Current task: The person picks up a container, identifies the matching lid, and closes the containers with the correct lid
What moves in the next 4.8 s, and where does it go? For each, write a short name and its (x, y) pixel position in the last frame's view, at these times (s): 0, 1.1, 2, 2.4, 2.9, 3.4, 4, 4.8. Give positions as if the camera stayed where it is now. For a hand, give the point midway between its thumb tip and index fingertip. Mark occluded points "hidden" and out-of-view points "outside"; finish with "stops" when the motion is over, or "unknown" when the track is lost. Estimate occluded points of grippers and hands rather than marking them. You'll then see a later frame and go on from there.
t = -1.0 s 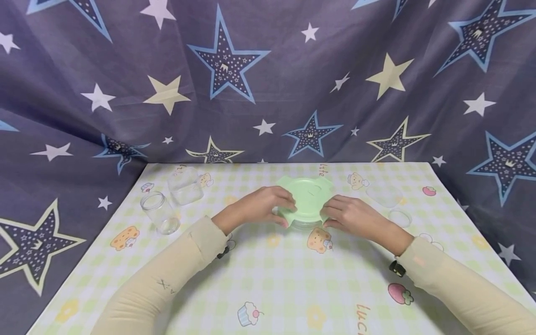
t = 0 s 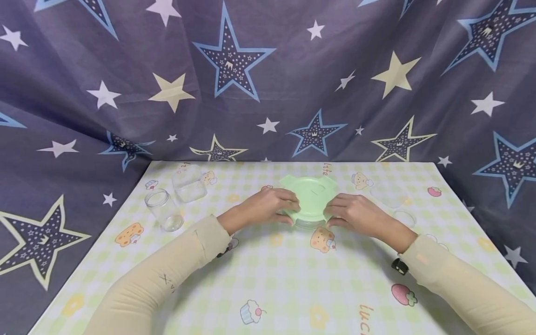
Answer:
right hand: (318, 220) (315, 214) (312, 192) (312, 187) stops

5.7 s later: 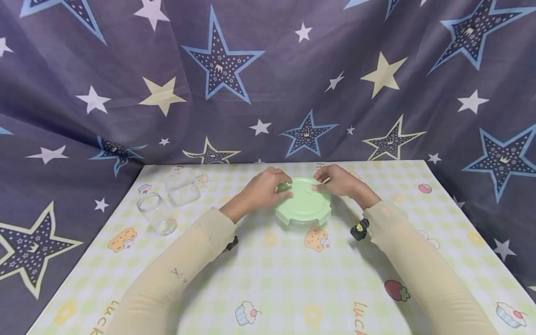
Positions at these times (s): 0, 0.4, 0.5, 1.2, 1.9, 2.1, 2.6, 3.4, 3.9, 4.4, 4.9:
left hand: (286, 189) (281, 182) (281, 184) (282, 186) (281, 186) (281, 186) (283, 186) (281, 218) stops
right hand: (307, 184) (306, 184) (306, 184) (306, 184) (306, 184) (307, 184) (305, 184) (305, 213) (308, 220) stops

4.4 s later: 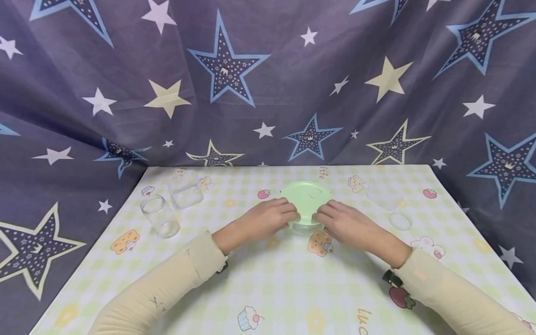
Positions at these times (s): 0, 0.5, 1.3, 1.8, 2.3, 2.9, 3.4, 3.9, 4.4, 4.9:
round food container with green lid: (305, 205) (305, 204) (305, 205) (305, 205) (305, 202) (306, 190) (306, 182) (308, 175) (308, 170) (308, 169)
left hand: (285, 222) (285, 223) (286, 222) (286, 223) (287, 219) (288, 205) (289, 196) (289, 186) (290, 181) (289, 179)
right hand: (311, 223) (311, 222) (311, 222) (311, 223) (312, 218) (311, 205) (311, 197) (310, 190) (309, 184) (309, 182)

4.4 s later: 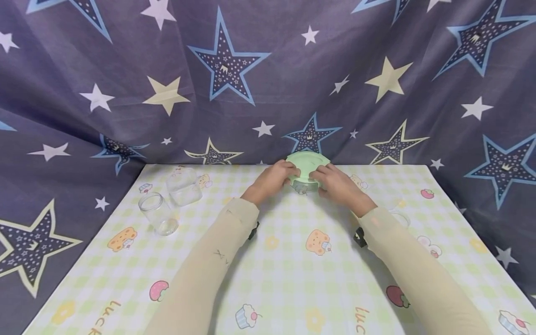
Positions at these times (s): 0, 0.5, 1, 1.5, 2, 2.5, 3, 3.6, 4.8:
left hand: (288, 180) (288, 178) (287, 179) (264, 177) (242, 178) (211, 176) (174, 176) (152, 188) (150, 203)

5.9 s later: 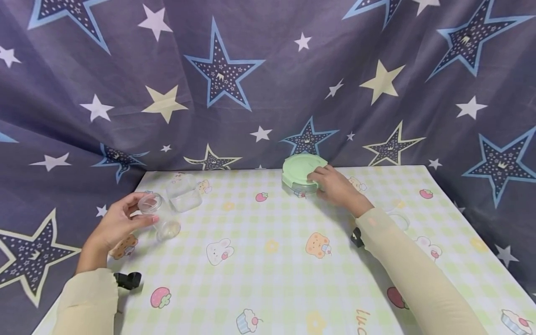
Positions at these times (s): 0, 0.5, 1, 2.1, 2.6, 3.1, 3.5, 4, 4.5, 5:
clear cylindrical jar: (159, 217) (169, 205) (187, 196) (224, 182) (244, 181) (260, 183) (272, 187) (283, 193) (290, 198) (290, 200)
left hand: (152, 208) (161, 197) (178, 188) (218, 173) (237, 171) (255, 173) (267, 177) (278, 184) (285, 189) (287, 191)

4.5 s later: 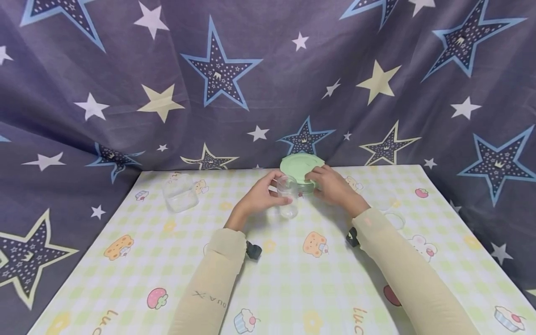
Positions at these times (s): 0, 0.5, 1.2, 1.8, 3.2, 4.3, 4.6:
right hand: (303, 185) (303, 185) (304, 185) (319, 183) (382, 204) (389, 216) (390, 215)

